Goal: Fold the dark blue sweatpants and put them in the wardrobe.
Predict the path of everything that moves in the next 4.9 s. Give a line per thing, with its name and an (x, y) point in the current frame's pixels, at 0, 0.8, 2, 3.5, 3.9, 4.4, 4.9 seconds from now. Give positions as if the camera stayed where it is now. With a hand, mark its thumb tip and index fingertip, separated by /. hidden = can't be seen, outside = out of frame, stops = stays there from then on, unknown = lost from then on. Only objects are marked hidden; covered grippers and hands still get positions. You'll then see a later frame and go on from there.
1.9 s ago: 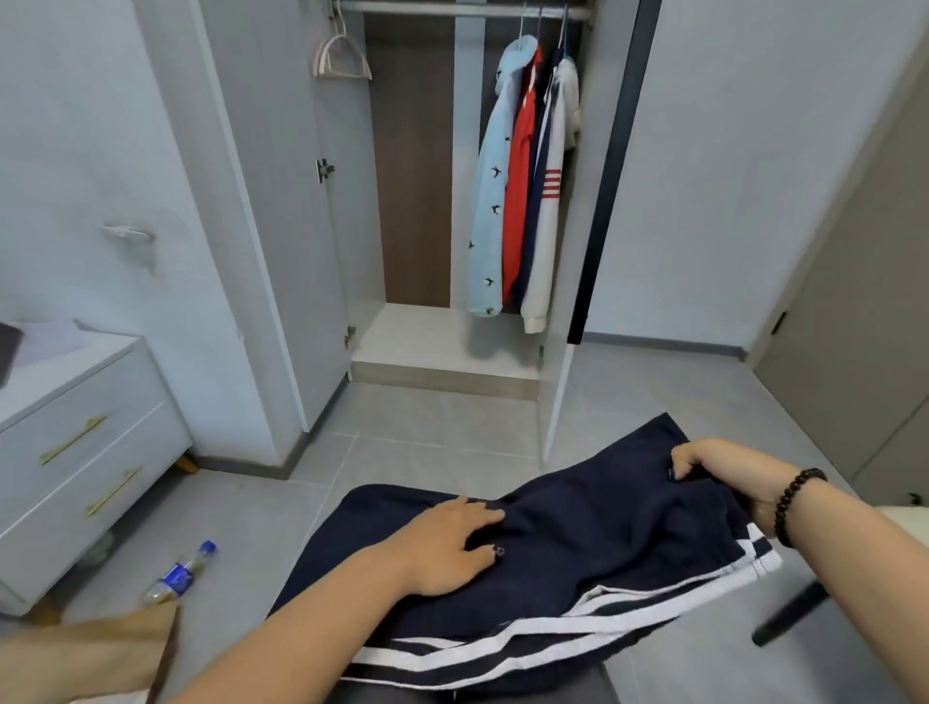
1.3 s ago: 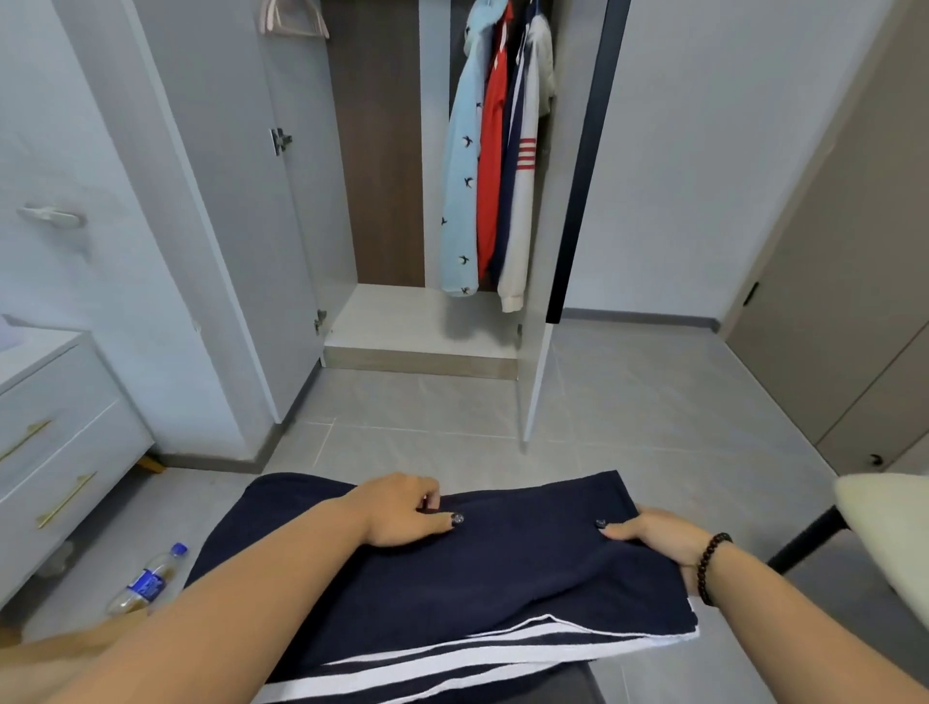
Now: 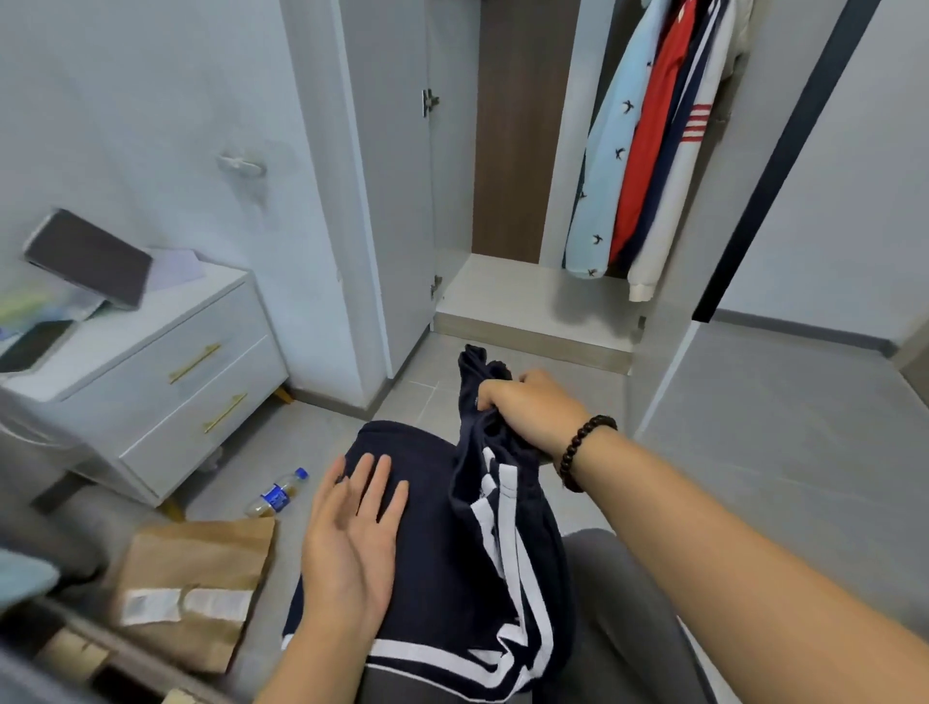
dark blue sweatpants with white stripes: (457, 552) (445, 527) (528, 432) outside outside outside outside
left hand: (352, 482)/(351, 456) (376, 470)/(361, 485) (455, 440)/(461, 453) outside outside outside outside
right hand: (479, 406)/(498, 384) (344, 513)/(367, 457) (568, 409)/(565, 358) outside outside outside outside

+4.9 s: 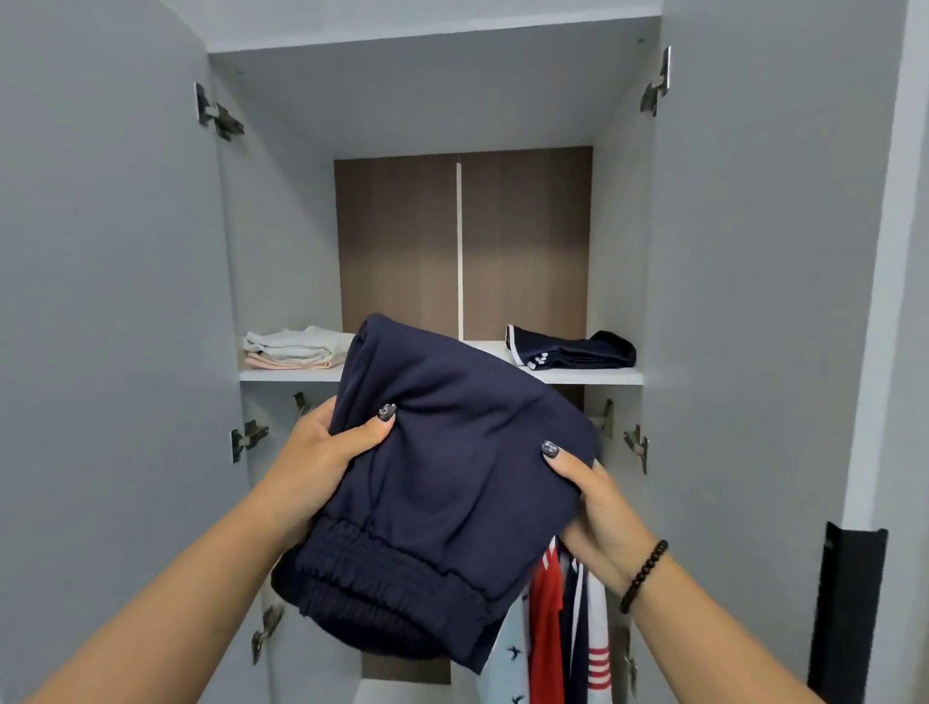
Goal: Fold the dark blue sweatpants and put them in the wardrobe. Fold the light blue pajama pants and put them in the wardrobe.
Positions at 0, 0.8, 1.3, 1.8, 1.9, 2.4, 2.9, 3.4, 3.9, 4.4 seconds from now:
dark blue sweatpants with white stripes: (443, 486) (544, 289) (572, 328) (575, 339) (573, 347) (559, 335) (566, 330) (566, 330) (566, 330) hidden
left hand: (392, 419)/(400, 399) (495, 260)/(498, 275) (531, 317)/(537, 322) (546, 310)/(549, 319) (544, 325)/(540, 334) (554, 331)/(539, 333) (519, 355)/(506, 327) (439, 461)/(417, 406) outside/(259, 631) unknown
right hand: (535, 453)/(529, 425) (582, 266)/(584, 260) (593, 303)/(598, 298) (565, 310)/(564, 312) (566, 322)/(567, 332) (569, 321)/(575, 334) (568, 367)/(568, 345) (512, 456)/(498, 425) (436, 677)/(419, 619) outside

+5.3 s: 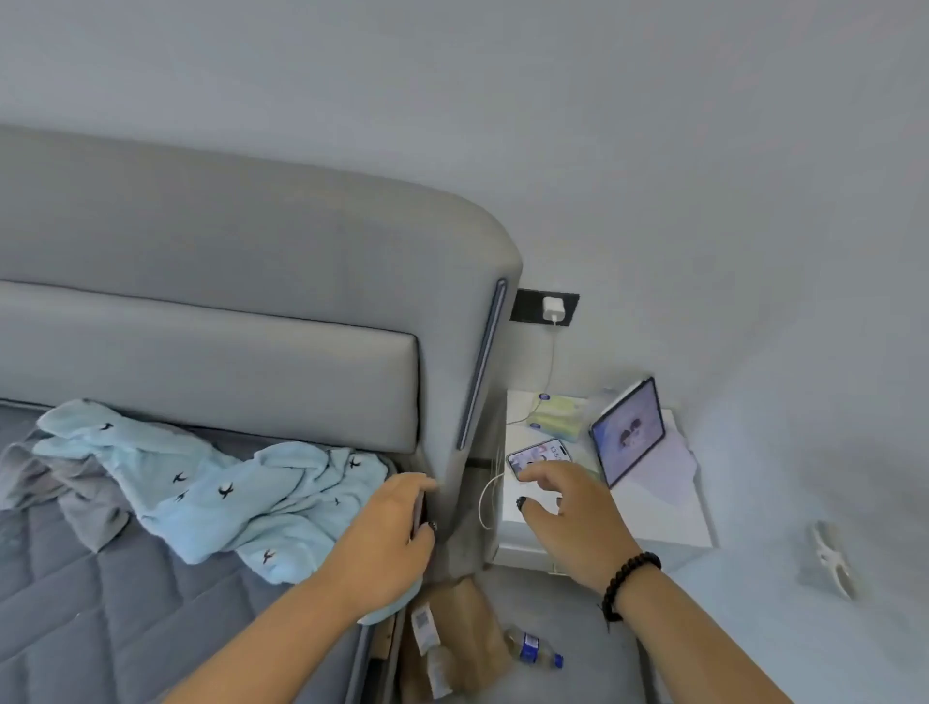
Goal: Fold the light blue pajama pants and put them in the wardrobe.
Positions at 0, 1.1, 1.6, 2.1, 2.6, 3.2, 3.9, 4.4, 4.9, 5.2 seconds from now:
light blue patterned pajama pants: (239, 501) (254, 498) (259, 450) (301, 423) (510, 598) hidden hidden hidden hidden hidden
left hand: (428, 520)/(438, 477) (275, 503)/(247, 464) (272, 456)/(271, 447) (286, 429)/(291, 411) (476, 576)/(482, 519) unknown
right hand: (520, 499)/(509, 476) (380, 496)/(377, 486) (370, 478)/(367, 470) (374, 426)/(381, 431) (558, 491)/(539, 481) outside unknown

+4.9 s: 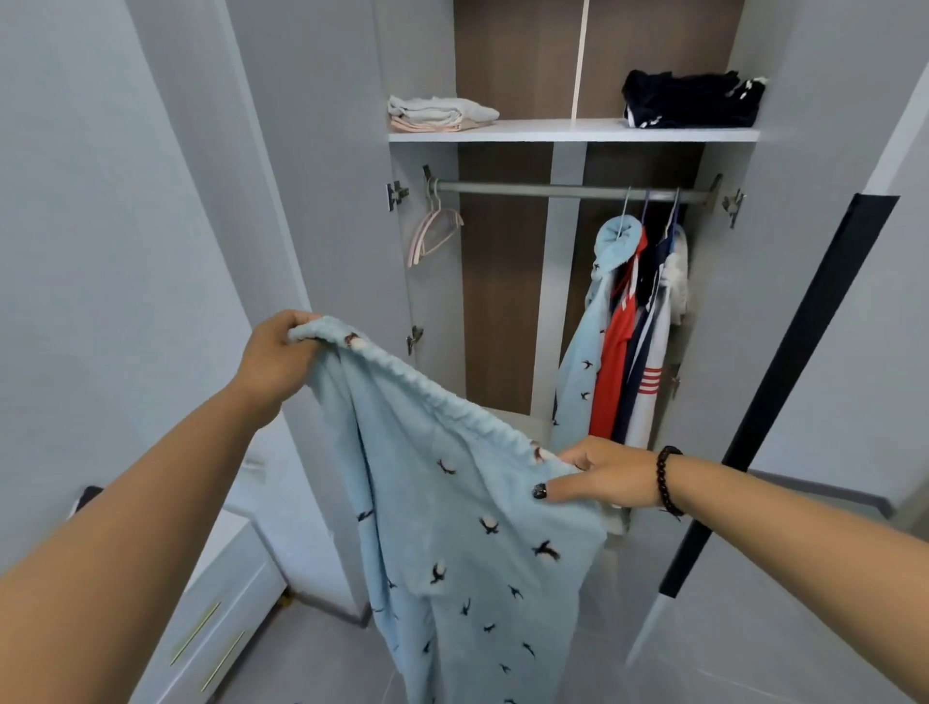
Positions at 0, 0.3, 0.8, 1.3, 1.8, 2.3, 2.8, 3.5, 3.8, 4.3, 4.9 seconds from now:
light blue patterned pajama pants: (464, 537) (429, 526) (442, 514) (468, 517) (435, 517) (389, 525) (375, 521) (387, 507) (372, 507) (340, 503) (369, 471)
left hand: (313, 341)/(328, 332) (283, 389)/(281, 404) (303, 404)/(304, 409) (327, 417)/(293, 431) (339, 394)/(330, 399) (364, 387)/(348, 390) (395, 443)/(367, 364) (377, 386)/(371, 330) (347, 388)/(355, 356) (274, 368)/(287, 342) (335, 370)/(339, 346)
right hand: (533, 491)/(554, 507) (535, 429)/(563, 434) (592, 402)/(601, 381) (619, 371)/(632, 385) (538, 376)/(566, 383) (426, 371)/(429, 377) (397, 404)/(363, 373) (467, 437)/(475, 431) (441, 443)/(454, 438) (393, 348)/(368, 321) (395, 344)/(388, 350)

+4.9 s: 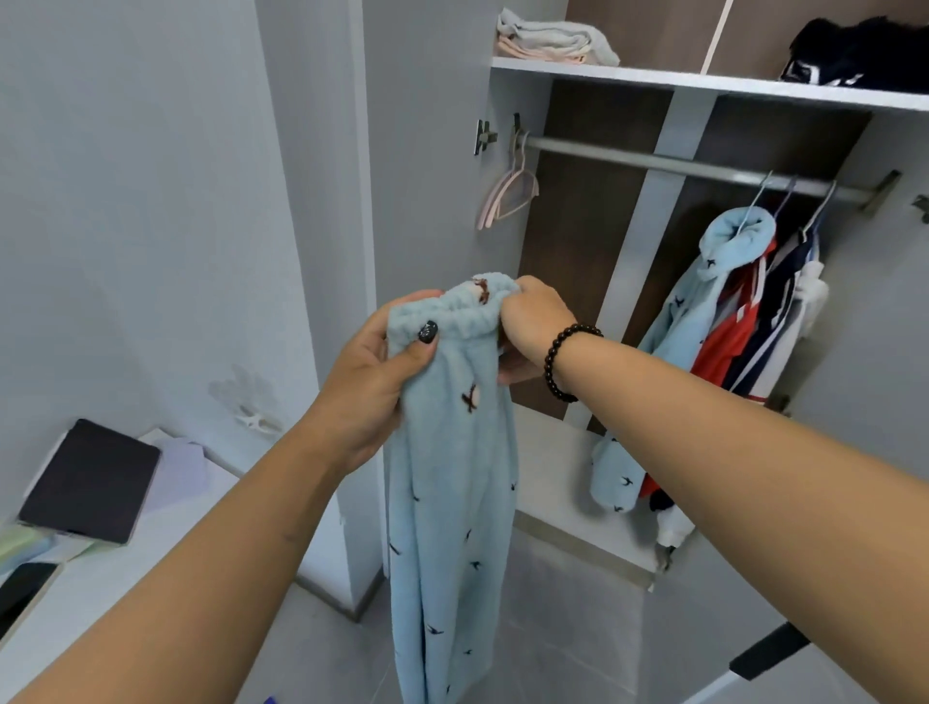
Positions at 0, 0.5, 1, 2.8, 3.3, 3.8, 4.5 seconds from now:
light blue patterned pajama pants: (453, 486) (407, 659) outside outside hidden outside outside
left hand: (435, 332)/(440, 297) (464, 570)/(398, 535) outside outside unknown
right hand: (505, 310)/(493, 317) (445, 443)/(442, 458) (373, 579)/(364, 567) outside unknown

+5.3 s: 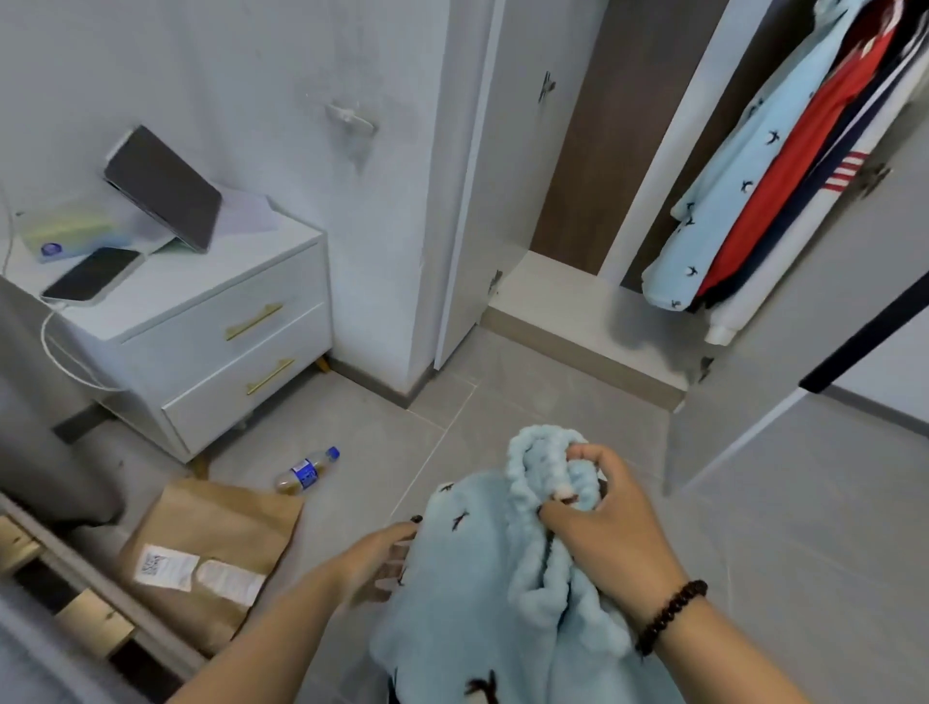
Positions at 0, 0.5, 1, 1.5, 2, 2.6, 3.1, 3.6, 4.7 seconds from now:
light blue patterned pajama pants: (501, 595) (502, 581) (543, 550) (759, 665) outside outside outside outside (730, 567)
left hand: (429, 528)/(425, 551) (446, 546)/(460, 569) (533, 436)/(517, 437) (745, 557)/(745, 548) (791, 591)/(819, 601) (767, 625)/(820, 636) outside/(891, 638) outside (707, 657)/(665, 545)
right hand: (535, 509)/(550, 469) (525, 508)/(542, 466) (587, 551)/(595, 485) (820, 657)/(847, 547) (838, 703)/(869, 572) (863, 670)/(869, 583) outside outside (803, 453)/(791, 443)

